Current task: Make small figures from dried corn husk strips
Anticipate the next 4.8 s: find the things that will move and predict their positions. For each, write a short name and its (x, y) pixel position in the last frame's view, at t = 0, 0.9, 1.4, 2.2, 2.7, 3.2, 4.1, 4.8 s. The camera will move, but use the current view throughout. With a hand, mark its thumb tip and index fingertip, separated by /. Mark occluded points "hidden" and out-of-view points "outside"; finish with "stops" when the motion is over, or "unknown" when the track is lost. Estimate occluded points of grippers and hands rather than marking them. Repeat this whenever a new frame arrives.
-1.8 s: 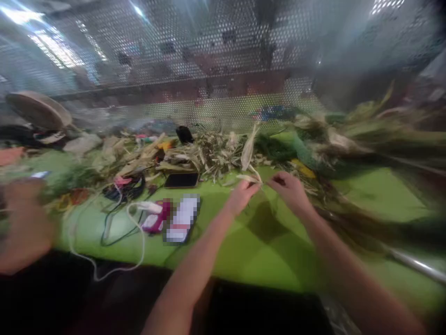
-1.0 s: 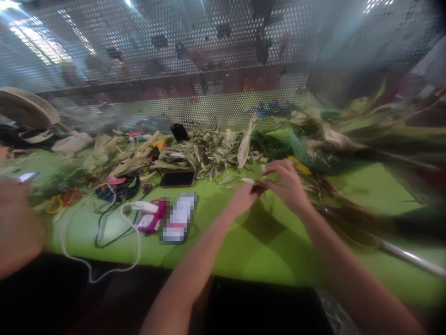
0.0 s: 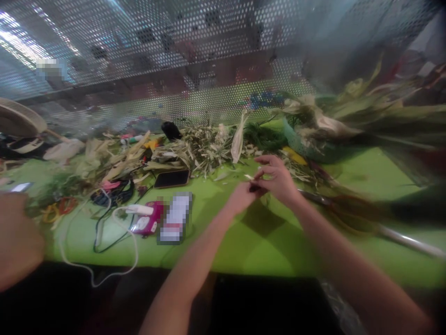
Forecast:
small corn husk strip figure: (253, 181) (247, 173) (251, 173) (252, 177) (252, 175) (253, 173) (246, 168) (248, 168)
left hand: (266, 191)/(263, 194) (246, 170)/(248, 179) (254, 176)/(253, 177) (252, 180)/(256, 179) (253, 179)/(253, 180) (255, 179)/(255, 180) (245, 167)/(249, 169) (247, 169)/(248, 169)
right hand: (253, 179)/(255, 180) (256, 170)/(262, 175) (255, 173)/(254, 180) (252, 176)/(252, 180) (255, 172)/(261, 176) (257, 172)/(257, 171) (264, 165)/(267, 164) (250, 182)/(252, 182)

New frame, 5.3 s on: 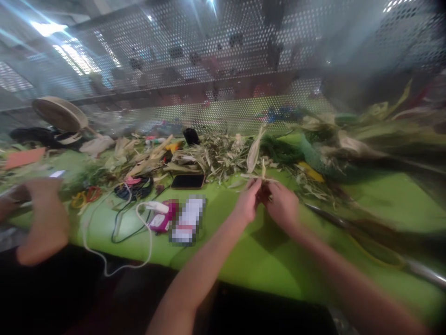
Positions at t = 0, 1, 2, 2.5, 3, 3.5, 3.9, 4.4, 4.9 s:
small corn husk strip figure: (262, 180) (264, 183) (270, 188) (266, 185) (265, 187) (257, 183) (262, 184) (269, 186) (263, 186)
left hand: (263, 179)/(265, 179) (263, 182)/(265, 182) (276, 194)/(275, 198) (267, 185)/(269, 184) (267, 186)/(266, 187) (262, 182)/(262, 184) (264, 183)/(263, 182) (271, 188)/(269, 186) (266, 188)/(265, 187)
right hand: (263, 193)/(264, 192) (269, 185)/(274, 191) (270, 187)/(276, 189) (270, 185)/(276, 188) (271, 186)/(273, 189) (262, 196)/(252, 195) (268, 189)/(267, 189) (271, 184)/(277, 186) (271, 190)/(266, 187)

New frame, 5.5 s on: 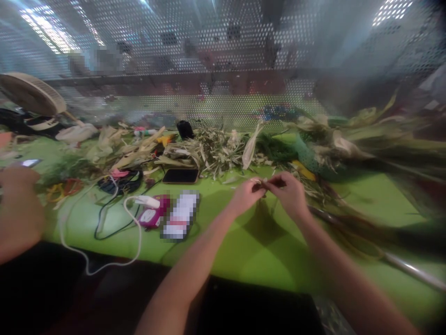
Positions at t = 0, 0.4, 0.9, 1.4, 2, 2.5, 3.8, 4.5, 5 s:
small corn husk strip figure: (263, 184) (263, 181) (263, 181) (260, 182) (261, 191) (264, 191) (258, 196) (259, 191) (261, 190)
left hand: (267, 190)/(267, 190) (265, 184)/(265, 187) (264, 183)/(264, 188) (260, 184)/(259, 188) (263, 202)/(262, 205) (268, 196)/(265, 199) (258, 204)/(261, 203) (261, 196)/(259, 190) (263, 195)/(259, 190)
right hand: (265, 183)/(269, 184) (267, 180)/(270, 183) (267, 181)/(271, 182) (265, 186)/(261, 184) (260, 193)/(259, 185) (267, 189)/(265, 189) (264, 196)/(260, 197) (265, 189)/(263, 189) (264, 189)/(264, 188)

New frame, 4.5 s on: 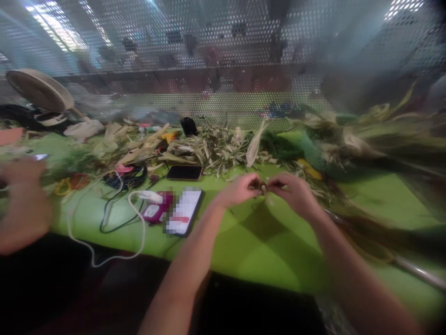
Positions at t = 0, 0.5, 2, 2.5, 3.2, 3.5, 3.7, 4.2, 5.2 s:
small corn husk strip figure: (263, 189) (265, 187) (267, 178) (268, 178) (267, 179) (265, 179) (264, 178) (267, 178) (266, 183)
left hand: (265, 193)/(263, 188) (268, 193)/(263, 188) (263, 181)/(266, 178) (265, 183)/(264, 182) (267, 180)/(270, 179) (263, 176)/(263, 184) (264, 176)/(263, 183) (266, 177)/(264, 181) (272, 188)/(270, 187)
right hand: (269, 187)/(268, 187) (269, 186)/(269, 186) (278, 177)/(278, 175) (269, 180)/(272, 180) (267, 182)/(266, 180) (273, 180)/(269, 178) (271, 180)/(272, 182) (277, 175)/(277, 177) (271, 182)/(272, 184)

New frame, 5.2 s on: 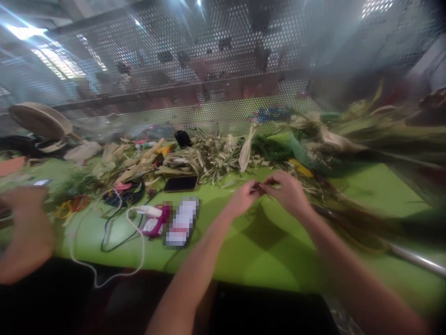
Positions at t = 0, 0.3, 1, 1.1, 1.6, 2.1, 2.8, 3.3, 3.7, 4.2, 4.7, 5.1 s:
left hand: (264, 191)/(263, 190) (266, 194)/(266, 193) (267, 187)/(263, 189) (268, 188)/(263, 189) (267, 191)/(266, 190) (258, 181)/(260, 188) (255, 178)/(255, 180) (254, 180)/(254, 184) (263, 186)/(261, 189) (266, 191)/(263, 193) (260, 183)/(259, 188) (259, 185)/(258, 188)
right hand: (263, 185)/(264, 186) (263, 183)/(268, 186) (265, 179)/(269, 183) (266, 179)/(271, 183) (267, 177)/(272, 182) (261, 183)/(266, 188) (259, 185)/(262, 188) (262, 186)/(264, 190) (264, 181)/(264, 180) (265, 179)/(270, 182) (263, 181)/(268, 186) (265, 182)/(265, 176)

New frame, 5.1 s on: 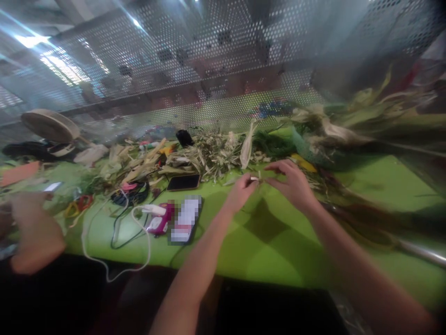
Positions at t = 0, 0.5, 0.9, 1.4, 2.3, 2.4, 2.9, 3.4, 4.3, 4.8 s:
left hand: (260, 182)/(259, 184) (270, 192)/(268, 191) (266, 184)/(268, 184) (263, 181)/(263, 185) (261, 180)/(259, 188) (261, 180)/(258, 188) (256, 177)/(258, 180) (262, 183)/(263, 185) (260, 180)/(259, 181) (262, 178)/(260, 181)
right hand: (265, 178)/(266, 172) (264, 179)/(267, 182) (267, 174)/(266, 175) (268, 172)/(270, 178) (267, 179)/(267, 179) (269, 180)/(267, 179) (269, 188)/(273, 197) (266, 178)/(269, 180) (267, 178)/(271, 176) (263, 182)/(263, 184)

